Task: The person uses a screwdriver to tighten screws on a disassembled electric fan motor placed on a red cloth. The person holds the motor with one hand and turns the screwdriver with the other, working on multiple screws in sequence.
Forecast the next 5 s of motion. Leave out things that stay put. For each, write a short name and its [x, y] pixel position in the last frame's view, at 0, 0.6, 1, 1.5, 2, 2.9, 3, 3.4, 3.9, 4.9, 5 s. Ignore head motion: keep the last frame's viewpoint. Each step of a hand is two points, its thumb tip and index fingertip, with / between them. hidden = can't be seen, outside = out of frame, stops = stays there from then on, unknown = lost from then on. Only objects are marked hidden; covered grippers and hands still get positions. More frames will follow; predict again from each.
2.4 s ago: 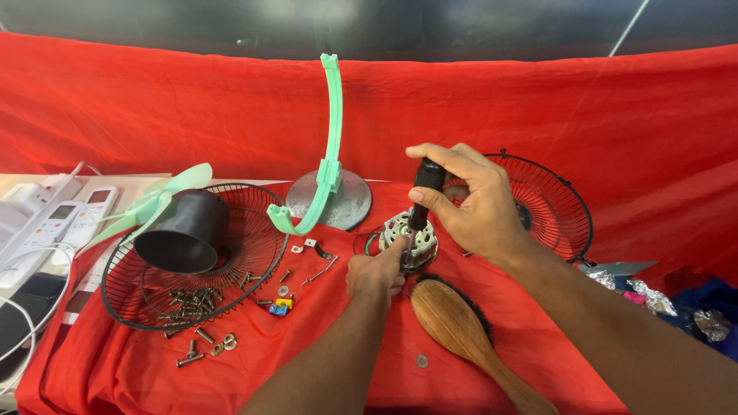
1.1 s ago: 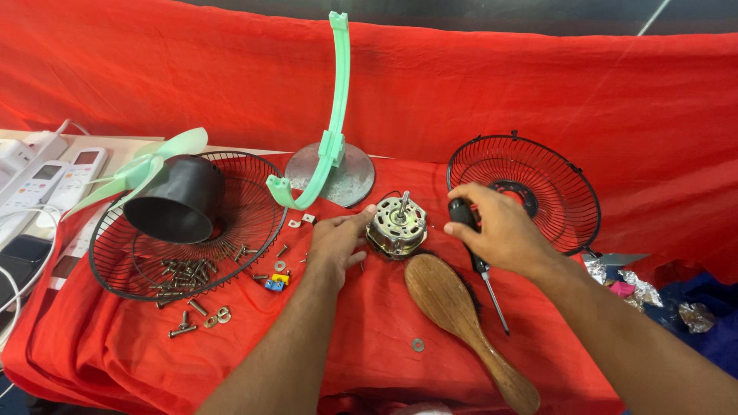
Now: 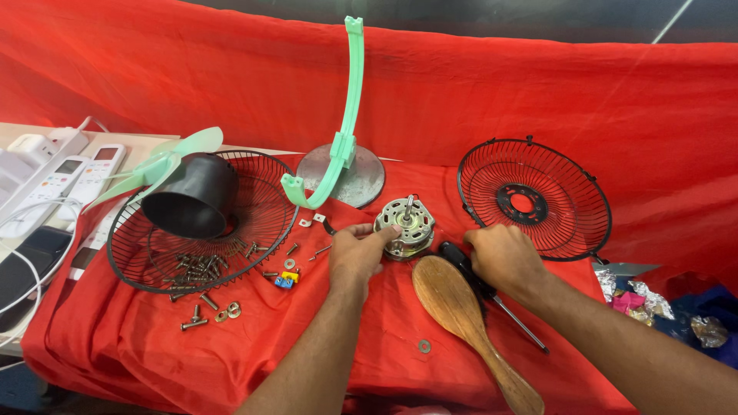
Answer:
left hand: [397, 228]/[378, 229] [401, 234]/[374, 230] [400, 233]/[375, 233] [401, 234]/[377, 234] [399, 233]/[376, 235] [384, 250]/[391, 251] [383, 254]/[392, 254] [376, 253]/[390, 253] [384, 256]/[394, 252] [394, 257]/[396, 261] [398, 259]/[398, 262]
right hand: [479, 248]/[475, 249] [481, 246]/[470, 244] [483, 249]/[472, 248] [481, 243]/[489, 248] [478, 246]/[477, 247] [408, 244]/[404, 235] [408, 248]/[402, 234] [407, 248]/[404, 240] [412, 250]/[407, 233] [451, 228]/[447, 229] [450, 221]/[446, 222]

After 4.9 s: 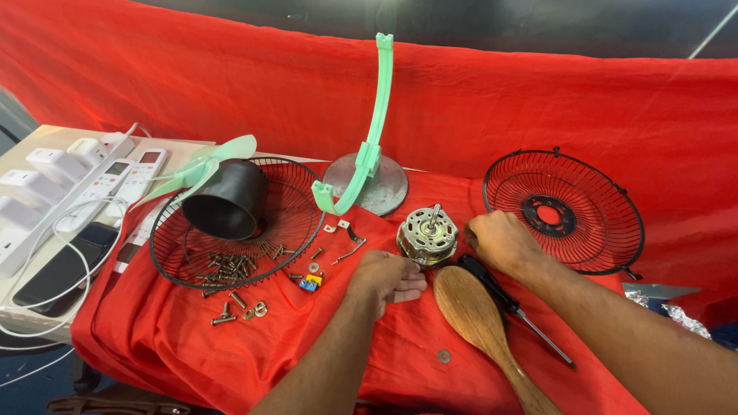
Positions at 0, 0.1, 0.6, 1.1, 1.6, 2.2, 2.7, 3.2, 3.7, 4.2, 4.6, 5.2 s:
black-handled screwdriver: [510, 304] [510, 304] [510, 304] [510, 304] [510, 304] [510, 304] [510, 304] [510, 304] [513, 305] [495, 213] [472, 198] [466, 205]
left hand: [415, 264]/[417, 268] [419, 266]/[419, 269] [428, 261]/[434, 262] [417, 270]/[421, 276] [407, 268]/[410, 271] [409, 272]/[414, 272] [407, 268]/[418, 263] [412, 223]/[427, 250] [429, 231]/[425, 253] [427, 236]/[417, 256] [428, 232]/[422, 258] [427, 232]/[425, 258]
right hand: [474, 238]/[469, 238] [473, 230]/[469, 231] [441, 259]/[434, 255] [449, 264]/[442, 253] [453, 263]/[447, 255] [453, 264]/[447, 257] [454, 265]/[447, 258] [475, 253]/[471, 236] [477, 281]/[465, 256] [496, 187]/[501, 131] [491, 181]/[511, 120] [481, 190]/[499, 133]

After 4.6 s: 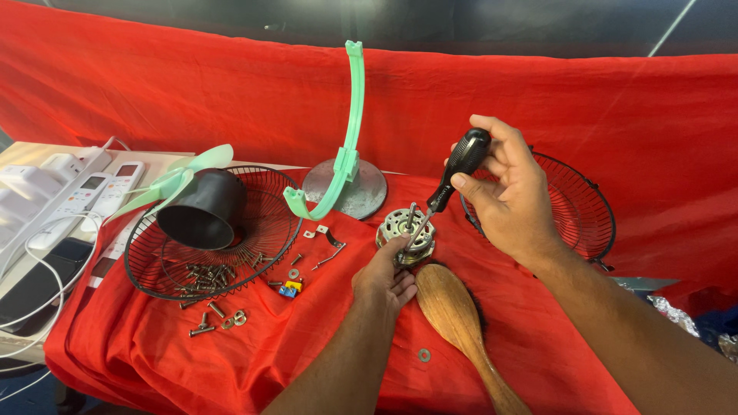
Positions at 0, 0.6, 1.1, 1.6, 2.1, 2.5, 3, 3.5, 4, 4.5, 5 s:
black-handled screwdriver: [439, 198] [433, 205] [413, 208] [407, 203] [413, 202] [403, 208] [397, 211] [396, 216] [392, 211] [387, 200] [383, 195]
right hand: [456, 181]/[472, 122] [447, 190]/[460, 135] [426, 185]/[425, 137] [414, 176]/[409, 123] [419, 179]/[419, 125] [388, 191]/[390, 146] [386, 195]/[380, 146] [391, 195]/[380, 152] [392, 188]/[378, 146] [400, 177]/[389, 129] [404, 166]/[399, 121]

